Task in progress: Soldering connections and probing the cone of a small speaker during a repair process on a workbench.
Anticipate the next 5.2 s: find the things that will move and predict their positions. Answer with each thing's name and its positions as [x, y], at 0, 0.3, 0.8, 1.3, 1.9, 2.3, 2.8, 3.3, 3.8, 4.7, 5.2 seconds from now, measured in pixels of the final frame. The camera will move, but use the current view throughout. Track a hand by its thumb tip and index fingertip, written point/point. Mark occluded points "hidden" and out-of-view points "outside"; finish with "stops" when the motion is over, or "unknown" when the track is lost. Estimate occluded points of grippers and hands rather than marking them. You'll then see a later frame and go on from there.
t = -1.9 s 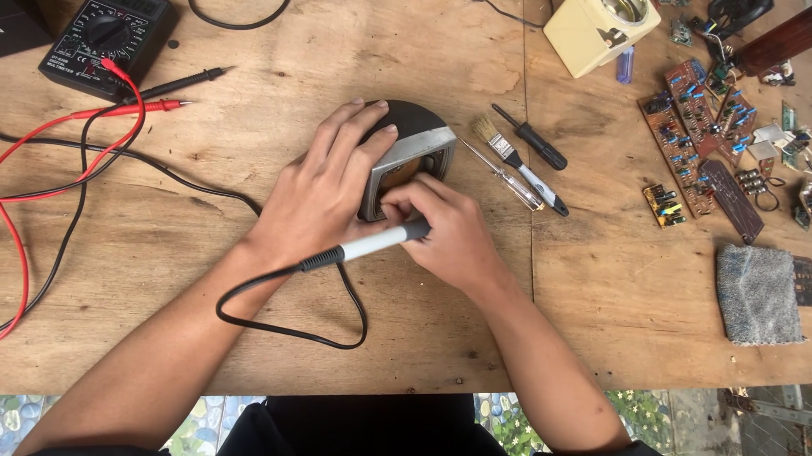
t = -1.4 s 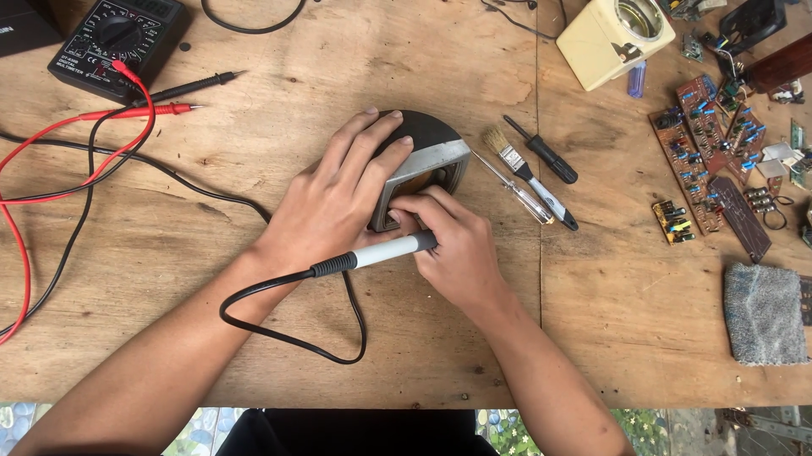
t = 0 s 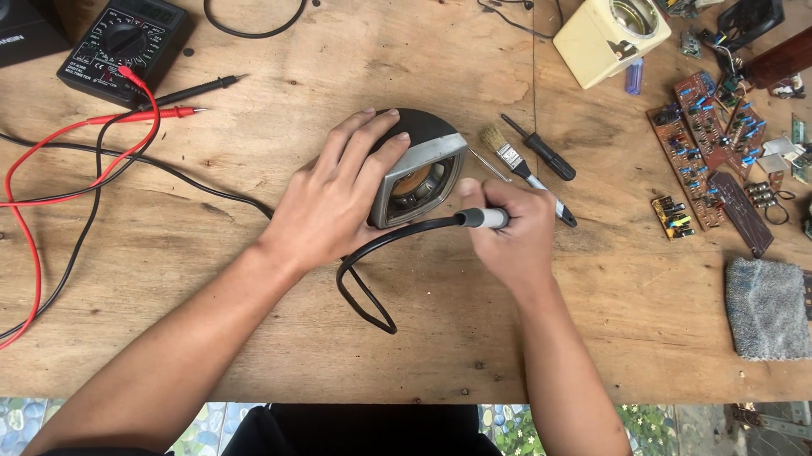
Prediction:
small black and silver speaker: [412, 165] [412, 163] [403, 157] [415, 160] [420, 169] [430, 169] stops
white and grey soldering iron: [495, 218] [456, 230] [502, 206] [441, 206] [461, 195] [452, 205] [448, 205] [448, 207] [443, 207] [437, 208] [443, 207]
left hand: [379, 229]/[401, 136] [408, 232]/[399, 128] [401, 231]/[384, 113] [402, 234]/[401, 126] [413, 236]/[418, 140] [411, 235]/[425, 152] stops
right hand: [464, 181]/[493, 234] [423, 211]/[417, 198] [462, 176]/[454, 165] [406, 195]/[408, 176] [410, 189]/[409, 186] [416, 200]/[419, 201] [428, 198]/[426, 194] [422, 196]/[420, 199] [425, 207]/[423, 201] [426, 214]/[429, 200] [432, 218]/[428, 202]

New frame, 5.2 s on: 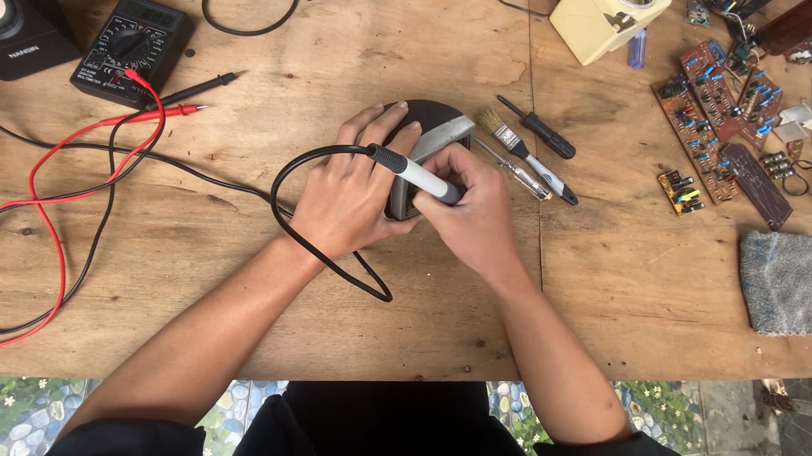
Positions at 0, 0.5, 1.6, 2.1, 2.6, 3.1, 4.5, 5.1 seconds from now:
white and grey soldering iron: [438, 187] [446, 185] [450, 180] [446, 181] [442, 190] [442, 196] [418, 200] [422, 192]
right hand: [428, 199]/[423, 184] [421, 184]/[417, 176] [412, 175]/[416, 187] [404, 181]/[412, 191] [407, 185]/[407, 182] [411, 191]/[407, 185] [408, 196]/[414, 190] [417, 199]/[415, 192]

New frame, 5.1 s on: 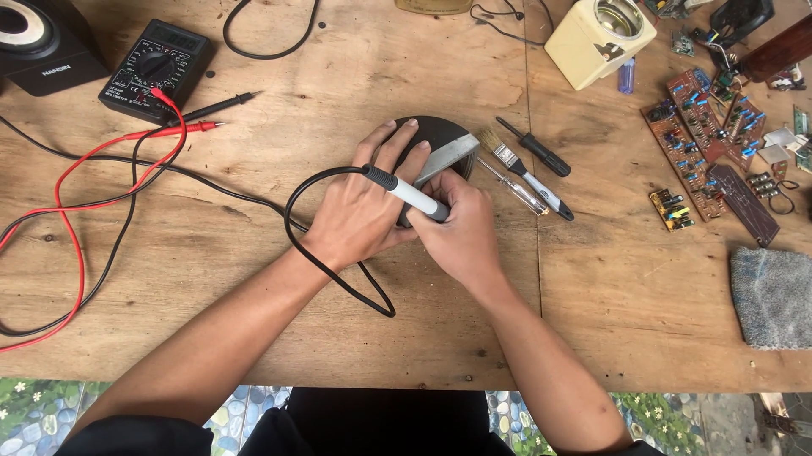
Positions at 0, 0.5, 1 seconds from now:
white and grey soldering iron: [426, 205] [426, 198] [477, 236]
left hand: [413, 229]/[426, 147] [414, 233]/[429, 149] [407, 226]/[399, 98]
right hand: [421, 212]/[420, 205] [423, 204]/[421, 201] [465, 196]/[473, 229]

